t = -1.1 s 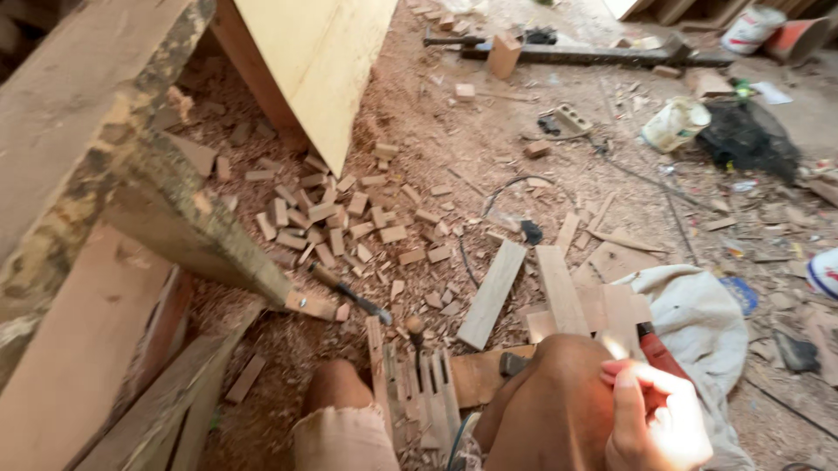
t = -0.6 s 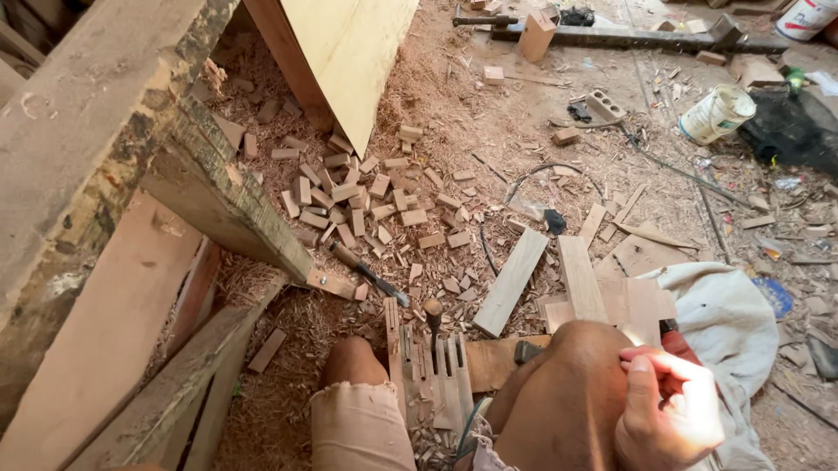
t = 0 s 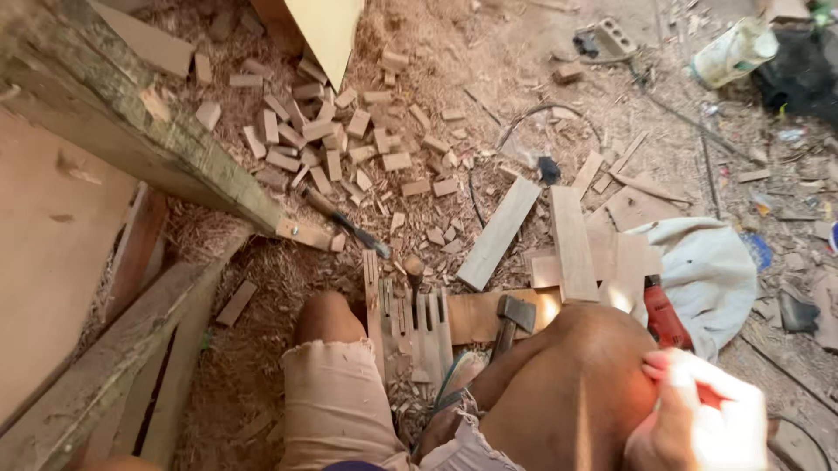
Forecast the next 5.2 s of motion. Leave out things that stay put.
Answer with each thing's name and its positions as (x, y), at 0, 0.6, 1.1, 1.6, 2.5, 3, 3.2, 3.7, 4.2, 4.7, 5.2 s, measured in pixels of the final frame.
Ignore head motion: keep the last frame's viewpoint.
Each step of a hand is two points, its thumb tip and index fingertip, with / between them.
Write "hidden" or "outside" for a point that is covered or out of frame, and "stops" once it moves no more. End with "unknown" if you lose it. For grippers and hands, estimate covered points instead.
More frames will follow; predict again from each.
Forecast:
hatchet with dark handle: (508, 327) (506, 336) (524, 293) (459, 266) (434, 235) (429, 236) (443, 204) (454, 216) (453, 221) (509, 341) (515, 361)
chisel with round wooden handle: (415, 279) (415, 279) (415, 259) (412, 254) (407, 245) (409, 249) (404, 244) (406, 244) (402, 240) (403, 240) (387, 265)
left hand: (281, 288)/(122, 272) (426, 297)/(408, 258) (444, 249)/(438, 262) (426, 236)/(426, 233) (429, 222)/(425, 235) (428, 229)/(423, 249) (420, 228)/(417, 245) (423, 228)/(422, 245) (413, 238)/(409, 245) (419, 232)/(415, 242) (410, 254)/(410, 268)
right hand: (666, 350)/(663, 351) (487, 354)/(498, 370) (515, 321)/(519, 314) (466, 290)/(465, 266) (447, 250)/(447, 235) (443, 254)/(446, 240) (440, 234)/(444, 217) (452, 245)/(454, 223) (457, 251)/(458, 241) (500, 367)/(502, 360) (497, 379)/(504, 371)

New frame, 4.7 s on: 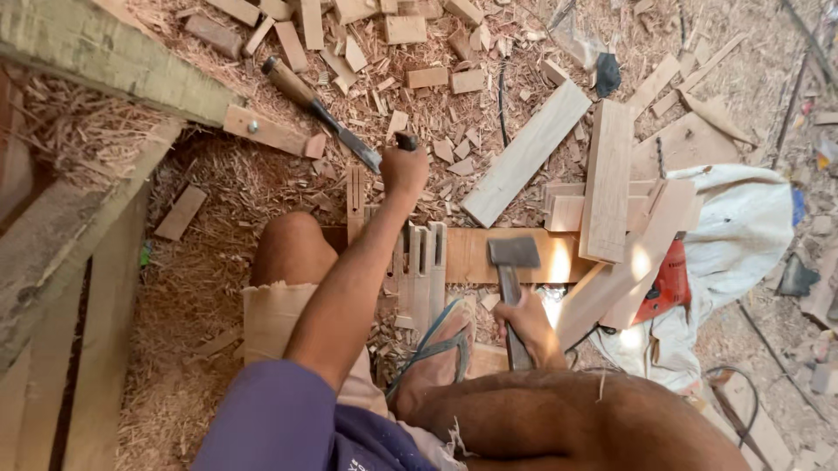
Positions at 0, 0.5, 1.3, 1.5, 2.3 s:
hatchet with dark handle: (511, 288) (511, 305) (617, 246) (626, 257) (534, 214)
chisel with round wooden handle: (405, 156) (380, 213) (414, 224) (413, 217) (423, 232)
left hand: (425, 139)/(418, 150) (413, 187)/(411, 206) (441, 200)/(435, 214) (442, 195)/(438, 208) (448, 211)/(441, 220)
right hand: (493, 310)/(496, 301) (487, 320)/(495, 311) (549, 250)/(574, 239) (555, 254)/(588, 231) (482, 243)/(491, 233)

